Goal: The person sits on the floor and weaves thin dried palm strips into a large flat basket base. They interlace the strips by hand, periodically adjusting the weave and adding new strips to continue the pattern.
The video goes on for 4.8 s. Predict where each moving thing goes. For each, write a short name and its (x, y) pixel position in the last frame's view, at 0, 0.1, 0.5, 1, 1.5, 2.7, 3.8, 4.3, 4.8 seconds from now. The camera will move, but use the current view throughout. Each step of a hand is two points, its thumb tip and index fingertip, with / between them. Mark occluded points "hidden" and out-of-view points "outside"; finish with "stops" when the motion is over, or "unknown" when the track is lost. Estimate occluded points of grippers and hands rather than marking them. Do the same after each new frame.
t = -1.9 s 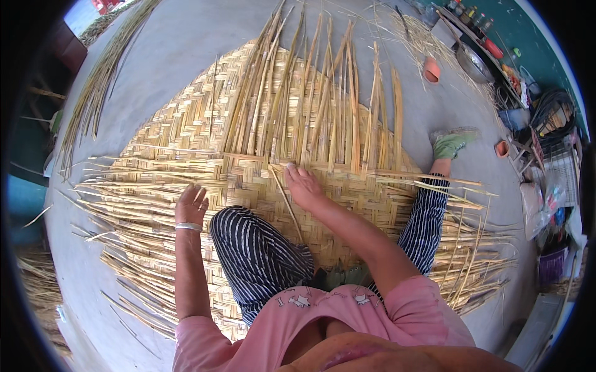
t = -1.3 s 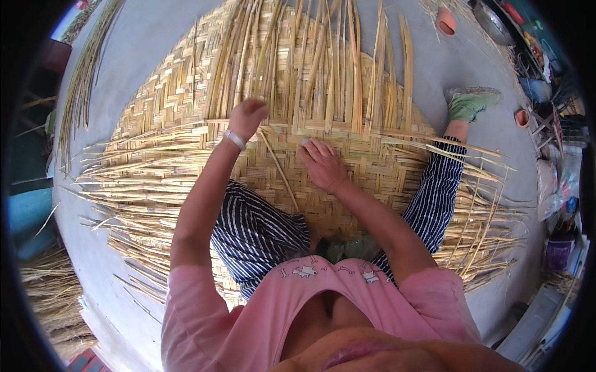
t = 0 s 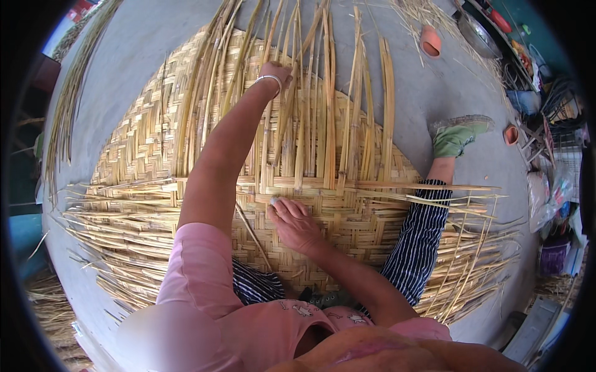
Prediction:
yellow-green palm strip: (284, 67) (291, 62) (287, 22) outside hidden outside (167, 346) (184, 357) (195, 328)
left hand: (291, 66)/(287, 70) (294, 57)/(292, 62) outside unknown
right hand: (279, 223)/(272, 207) (280, 222)/(272, 207) (280, 221)/(273, 206) (280, 208)/(274, 197) unknown

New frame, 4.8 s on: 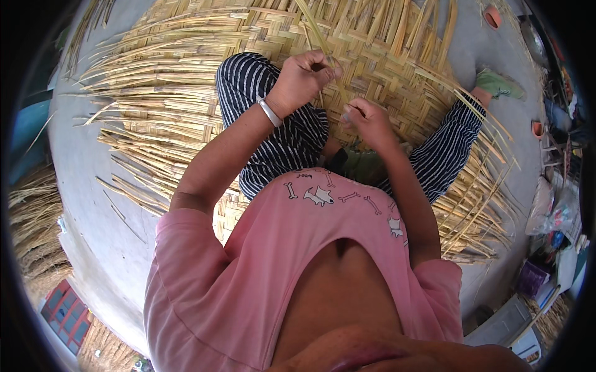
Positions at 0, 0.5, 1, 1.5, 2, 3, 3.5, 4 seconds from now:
yellow-green palm strip: (307, 17) (298, 36) hidden hidden hidden (244, 5) (187, 14) (157, 49)
left hand: (336, 72)/(334, 72) (308, 79)/(312, 74) (313, 19)/(311, 12) (320, 2)/outside (299, 3)/outside outside (147, 23)/(148, 23) (110, 65)/(114, 61)
right hand: (346, 108)/(344, 109) (371, 74)/(367, 71) (360, 33)/(357, 31) (328, 23)/(328, 19) (321, 21)/(321, 20) (316, 31)/(320, 32) (323, 31)/(325, 32) (304, 19)/(308, 15)

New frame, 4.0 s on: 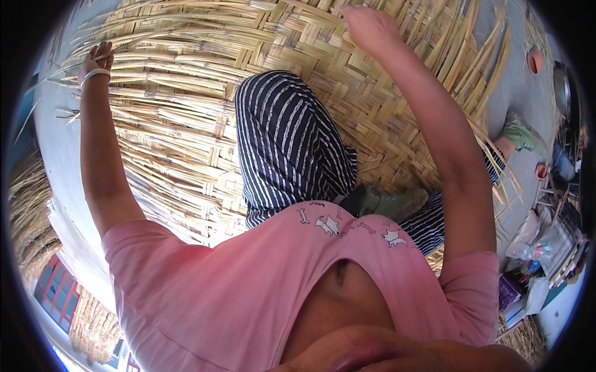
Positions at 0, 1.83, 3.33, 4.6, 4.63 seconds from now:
yellow-green palm strip: (149, 33) (172, 10) stops
left hand: (92, 53)/(97, 46) outside (281, 1)/outside (276, 5)/outside (277, 3)/outside
right hand: (346, 22)/(352, 16) (328, 13)/(328, 17) (332, 23)/(330, 13) (322, 46)/(319, 29) (322, 45)/(319, 29)

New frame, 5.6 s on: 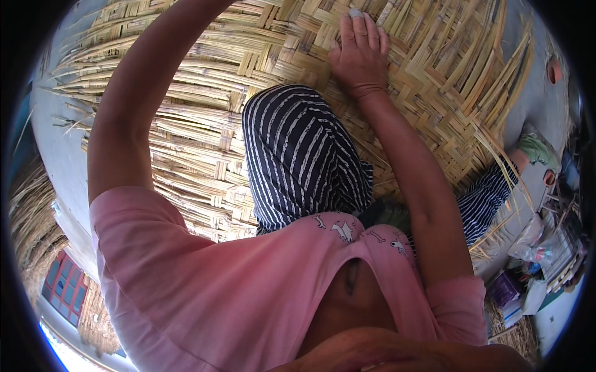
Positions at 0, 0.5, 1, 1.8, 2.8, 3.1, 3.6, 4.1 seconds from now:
left hand: outside outside (279, 43)/(275, 20) (266, 38)/(274, 15) (344, 72)/(349, 49) (348, 68)/(349, 50) (345, 68)/(346, 55) (355, 75)/(352, 62)
right hand: (335, 43)/(343, 16) (331, 45)/(339, 21) (329, 43)/(338, 19) (339, 106)/(335, 85) (405, 261)/(407, 259) (412, 259)/(407, 254) (403, 267)/(402, 267) (419, 271)/(417, 269)

